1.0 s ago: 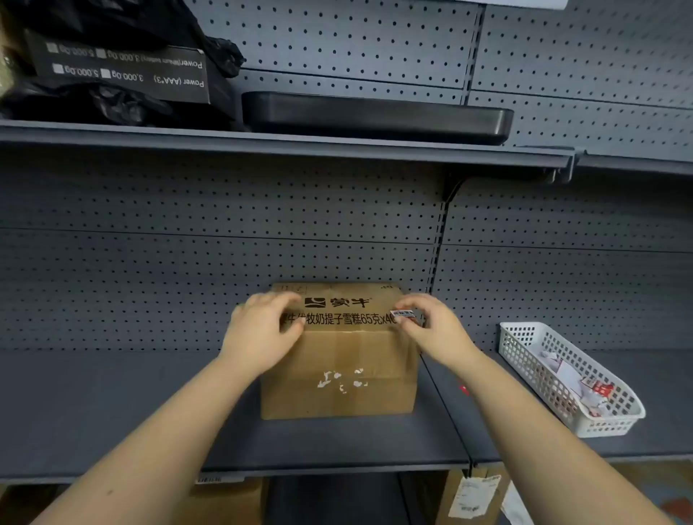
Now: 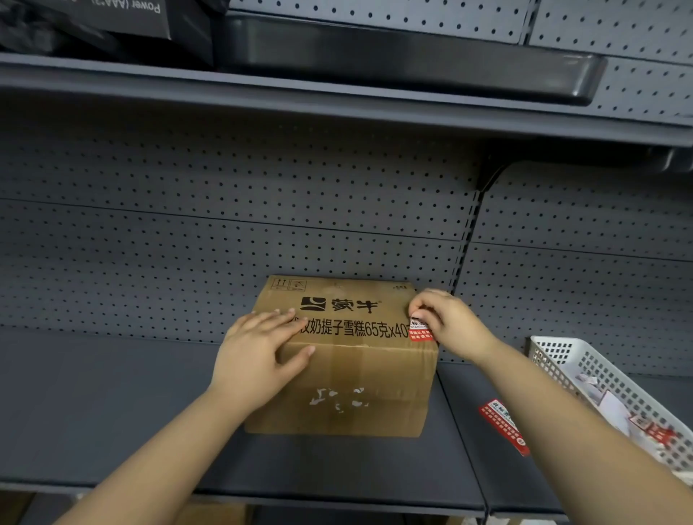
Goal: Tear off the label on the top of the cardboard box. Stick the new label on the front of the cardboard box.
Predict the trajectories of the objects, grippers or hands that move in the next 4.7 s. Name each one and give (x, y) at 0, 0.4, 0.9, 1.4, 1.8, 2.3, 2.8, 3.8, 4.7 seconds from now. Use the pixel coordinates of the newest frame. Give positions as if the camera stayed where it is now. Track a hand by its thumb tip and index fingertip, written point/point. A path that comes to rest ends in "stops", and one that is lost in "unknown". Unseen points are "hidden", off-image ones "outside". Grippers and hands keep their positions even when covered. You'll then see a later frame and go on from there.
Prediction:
red and white sticker label: (420, 330) (479, 352) (411, 412) (334, 439) (339, 410) (341, 397) stops
left hand: (312, 348)/(306, 323) (313, 347)/(307, 319) (393, 407)/(387, 390) (329, 418)/(329, 415) (322, 401)/(316, 408) (325, 387)/(312, 398) (308, 410)/(289, 428) (293, 413)/(312, 394) (319, 454)/(334, 403)
right hand: (416, 311)/(413, 318) (493, 344)/(488, 338) (413, 417)/(421, 404) (342, 433)/(348, 443) (357, 411)/(359, 424) (356, 401)/(364, 418) (364, 420)/(378, 437) (382, 408)/(374, 396) (358, 451)/(342, 408)

